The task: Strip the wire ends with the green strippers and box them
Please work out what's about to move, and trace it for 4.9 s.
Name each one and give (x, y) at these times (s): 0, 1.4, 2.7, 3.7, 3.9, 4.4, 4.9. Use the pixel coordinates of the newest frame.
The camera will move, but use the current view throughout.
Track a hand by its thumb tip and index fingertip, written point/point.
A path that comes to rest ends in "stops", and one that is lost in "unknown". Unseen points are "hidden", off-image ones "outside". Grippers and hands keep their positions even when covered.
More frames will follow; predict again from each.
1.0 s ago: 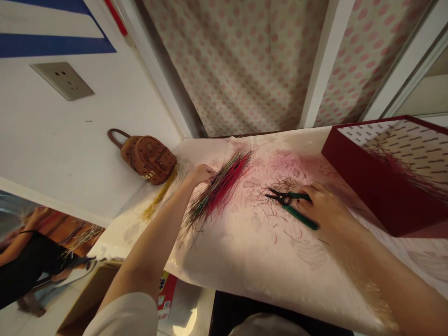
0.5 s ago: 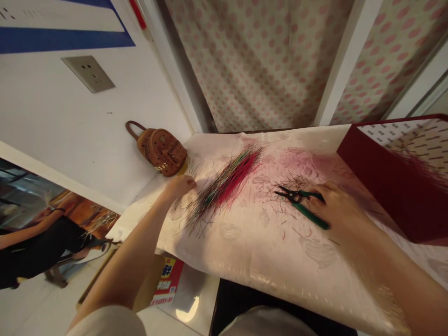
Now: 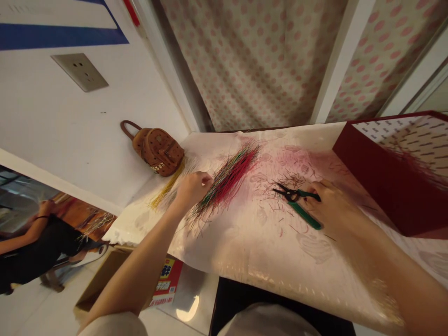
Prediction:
green-handled wire strippers: (293, 197) (302, 171) (313, 165) (321, 169) (318, 170) (311, 174) (290, 191)
thin wire strands: (207, 182) (258, 181) (240, 166) (274, 186) (279, 183) (280, 180) (262, 174)
left hand: (210, 182)/(211, 185) (262, 179)/(262, 187) (241, 168)/(244, 165) (278, 184)/(274, 193) (279, 185)/(279, 193) (280, 180)/(280, 189) (265, 170)/(260, 183)
right hand: (307, 197)/(306, 196) (307, 185)/(291, 179) (314, 182)/(306, 169) (313, 182)/(306, 173) (311, 183)/(302, 177) (306, 187)/(296, 181) (286, 203)/(277, 199)

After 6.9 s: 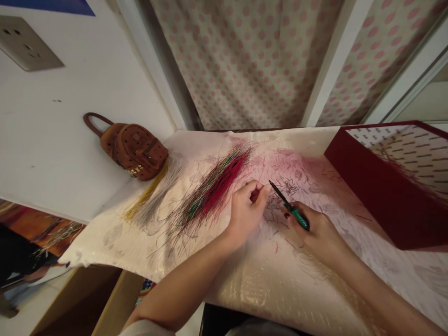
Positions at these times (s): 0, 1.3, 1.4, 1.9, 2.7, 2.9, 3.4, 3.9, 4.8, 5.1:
green-handled wire strippers: (291, 208) (324, 183) (311, 186) (328, 180) (318, 183) (326, 179) (332, 178) (319, 183) (284, 204) (285, 203)
thin wire strands: (267, 188) (254, 194) (257, 195) (271, 198) (282, 197) (278, 200) (275, 201) (276, 195) (262, 186) (264, 187)
left hand: (269, 187)/(260, 202) (250, 172)/(247, 193) (255, 175)/(253, 194) (274, 189)/(267, 205) (284, 195)/(283, 215) (280, 198)/(281, 216) (275, 200)/(278, 210) (280, 195)/(279, 204) (264, 185)/(259, 199) (265, 186)/(259, 201)
right hand: (289, 217)/(284, 215) (318, 192)/(317, 192) (304, 197)/(298, 193) (314, 188)/(308, 182) (306, 190)/(299, 190) (314, 189)/(304, 187) (321, 188)/(311, 180) (310, 191)/(299, 187) (281, 216)/(274, 214) (281, 216)/(274, 214)

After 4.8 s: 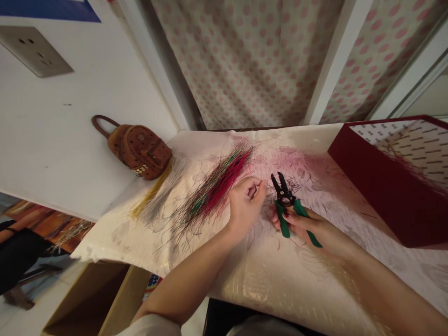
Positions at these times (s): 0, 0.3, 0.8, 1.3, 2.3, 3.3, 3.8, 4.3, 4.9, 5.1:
green-handled wire strippers: (286, 201) (287, 200) (287, 201) (289, 201) (294, 201) (292, 201) (290, 201) (313, 190) (296, 206) (296, 206)
thin wire strands: (264, 184) (266, 185) (266, 185) (267, 185) (256, 184) (253, 184) (252, 185) (251, 187) (271, 194) (279, 195)
left hand: (265, 182)/(261, 196) (267, 184)/(261, 198) (267, 184)/(261, 200) (267, 184)/(261, 198) (260, 175)/(257, 192) (258, 174)/(253, 190) (257, 174)/(253, 190) (252, 170)/(247, 188) (271, 183)/(266, 201) (278, 188)/(271, 205)
right hand: (283, 213)/(276, 211) (283, 213)/(276, 212) (282, 212)/(278, 213) (283, 211)/(289, 220) (290, 211)/(292, 215) (292, 210)/(289, 209) (286, 210)/(284, 211) (309, 201)/(309, 200) (291, 202)/(288, 201) (296, 200)/(296, 207)

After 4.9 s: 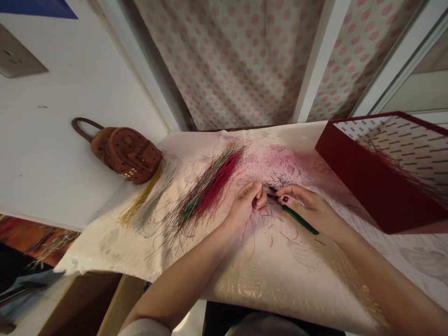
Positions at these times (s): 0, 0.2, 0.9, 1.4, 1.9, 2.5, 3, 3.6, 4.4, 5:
thin wire strands: (262, 191) (270, 192) (269, 189) (281, 200) (281, 191) (280, 194) (280, 195) (281, 199) (283, 202) (285, 205)
left hand: (261, 181)/(257, 198) (268, 185)/(263, 202) (269, 187)/(272, 199) (287, 211)/(271, 219) (273, 198)/(270, 198) (278, 192)/(284, 198) (278, 193)/(283, 201) (278, 199)/(285, 207) (278, 204)/(285, 210) (285, 206)/(286, 212)
right hand: (282, 199)/(279, 197) (286, 196)/(287, 203) (290, 191)/(288, 195) (290, 192)/(290, 197) (299, 185)/(301, 188) (293, 187)/(289, 191) (290, 193)/(285, 196) (292, 198)/(286, 200) (286, 197)/(292, 206) (288, 202)/(294, 207)

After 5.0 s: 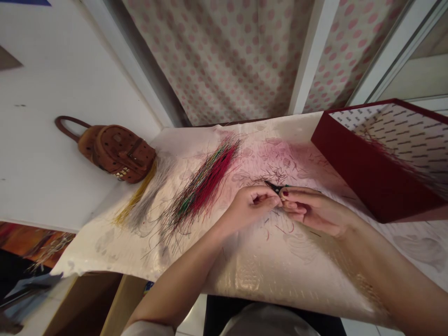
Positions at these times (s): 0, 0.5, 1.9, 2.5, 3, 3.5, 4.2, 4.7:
thin wire strands: (281, 199) (276, 194) (270, 194) (272, 196) (279, 198) (273, 195) stops
left hand: (281, 200)/(281, 206) (276, 191)/(275, 199) (269, 193)/(266, 199) (273, 195)/(269, 202) (277, 201)/(278, 211) (274, 189)/(271, 201) stops
right hand: (283, 196)/(289, 201) (280, 194)/(280, 198) (285, 196)/(271, 193) (282, 198)/(273, 199) (280, 199)/(286, 205) (281, 197)/(275, 194) (281, 199)/(274, 195) (280, 199)/(278, 198)

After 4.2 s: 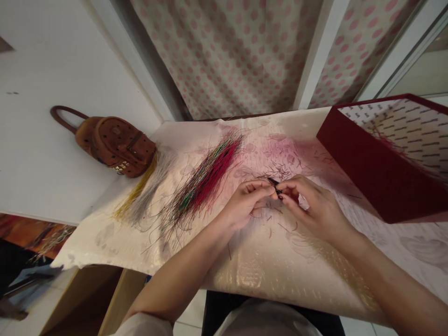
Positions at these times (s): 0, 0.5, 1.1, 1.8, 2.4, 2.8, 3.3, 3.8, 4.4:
left hand: (279, 188)/(274, 199) (280, 189)/(275, 200) (282, 195)/(279, 205) (280, 191)/(278, 201) (280, 188)/(275, 200) (281, 194)/(278, 204) (279, 186)/(275, 198) (280, 190)/(277, 200) (278, 184)/(283, 201)
right hand: (285, 196)/(279, 193) (284, 196)/(282, 196) (285, 191)/(291, 202) (284, 193)/(285, 199) (284, 197)/(281, 194) (286, 192)/(287, 199) (287, 193)/(280, 185) (287, 195)/(281, 196) (294, 181)/(290, 187)

